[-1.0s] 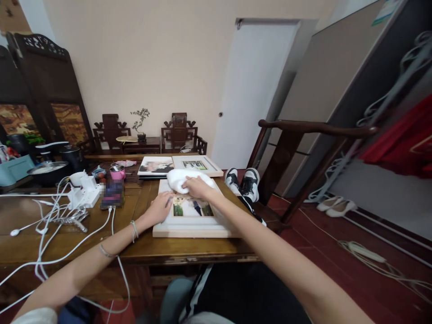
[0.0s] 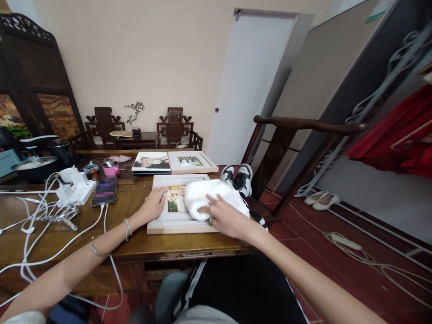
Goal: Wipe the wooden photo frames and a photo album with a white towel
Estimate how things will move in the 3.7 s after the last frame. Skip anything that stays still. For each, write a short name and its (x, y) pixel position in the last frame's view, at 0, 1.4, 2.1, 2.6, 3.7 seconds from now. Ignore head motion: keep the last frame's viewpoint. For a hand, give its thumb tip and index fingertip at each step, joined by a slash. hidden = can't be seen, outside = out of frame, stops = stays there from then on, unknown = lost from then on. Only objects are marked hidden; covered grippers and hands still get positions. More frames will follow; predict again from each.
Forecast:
white towel: (211, 200) (182, 207) (206, 175) (220, 215) (226, 193)
left hand: (164, 196)/(170, 192) (158, 185)/(162, 181) (168, 194)/(171, 190) stops
right hand: (216, 218)/(198, 213) (187, 231)/(164, 228) (201, 187)/(191, 181) (237, 243)/(210, 234) (238, 210)/(220, 205)

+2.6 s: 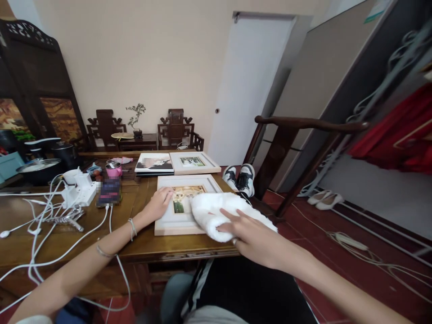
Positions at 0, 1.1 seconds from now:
white towel: (226, 214) (231, 192)
right hand: (244, 242)/(217, 233) (243, 209)/(225, 204)

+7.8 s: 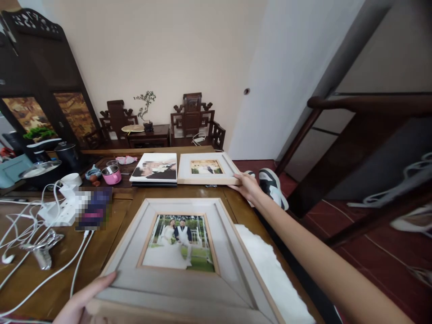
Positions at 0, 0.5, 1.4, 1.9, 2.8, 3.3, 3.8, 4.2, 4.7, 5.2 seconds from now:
white towel: (271, 273) (271, 273) (307, 221) (232, 186) (222, 208) (166, 182) (218, 190) (226, 235) (219, 191) (228, 221)
wooden frame with green garden wedding photo: hidden (168, 235) (163, 237) (181, 252) (189, 231) stops
right hand: (235, 176)/(236, 173) (271, 221)/(264, 207) (328, 243)/(316, 229) (254, 230)/(229, 204) (239, 253)/(206, 228) (177, 203)/(159, 189) (226, 216)/(206, 201) (275, 300)/(218, 268) (212, 220)/(200, 204) (229, 273)/(208, 247)

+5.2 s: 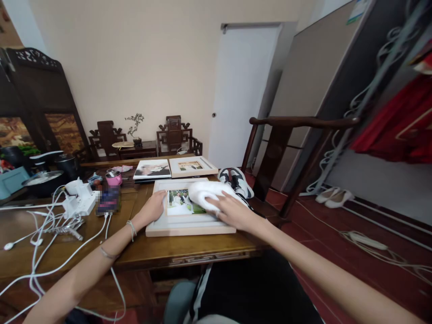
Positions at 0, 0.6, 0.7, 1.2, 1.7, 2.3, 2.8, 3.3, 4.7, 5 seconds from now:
white towel: (213, 195) (220, 213) (212, 211) (215, 200) (206, 196) (201, 178) (209, 219) (197, 181) (200, 200) (180, 183)
left hand: (160, 202)/(168, 193) (161, 201)/(168, 193) (161, 201)/(168, 193) (165, 201)/(169, 195) (164, 201)/(169, 194) (165, 200)/(169, 194) (165, 201)/(170, 196) (166, 200)/(170, 197) (166, 200)/(171, 196) (166, 192)/(165, 182)
right hand: (215, 210)/(201, 203) (217, 235)/(201, 224) (202, 236)/(188, 227) (220, 211)/(210, 207) (217, 212)/(205, 211) (199, 189)/(189, 180) (228, 233)/(205, 235) (206, 193)/(189, 192) (202, 217)/(180, 210) (180, 198)/(164, 196)

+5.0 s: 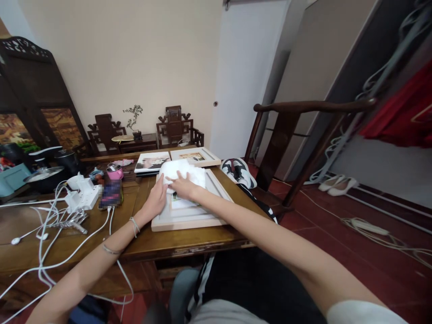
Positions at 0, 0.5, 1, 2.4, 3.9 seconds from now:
white towel: (182, 175) (201, 200) (225, 199) (239, 201) (215, 197)
left hand: (167, 185)/(167, 174) (167, 184)/(172, 184) (171, 191)/(174, 189) stops
right hand: (182, 190)/(166, 189) (203, 214)/(185, 217) (234, 212)/(215, 220) (253, 213)/(231, 219) (232, 212)/(213, 217)

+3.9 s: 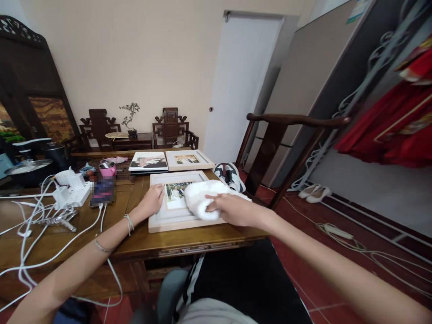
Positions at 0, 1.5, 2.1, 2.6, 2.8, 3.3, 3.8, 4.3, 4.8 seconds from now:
white towel: (209, 198) (199, 184) (204, 172) (197, 211) (195, 194) (193, 189) (196, 186) (182, 200) (182, 205)
left hand: (164, 192)/(167, 190) (163, 193)/(168, 188) (164, 193)/(169, 189) (164, 193)/(167, 187) (165, 193)/(169, 188) (165, 193)/(168, 187) (167, 192)/(169, 183) (167, 186)/(164, 177) (164, 183)/(168, 188)
right hand: (225, 213)/(206, 217) (204, 195)/(187, 197) (207, 186)/(193, 177) (201, 228)/(180, 222) (199, 210)/(179, 200) (196, 202)/(177, 200) (200, 199)/(180, 194) (188, 214)/(166, 215) (189, 222)/(164, 223)

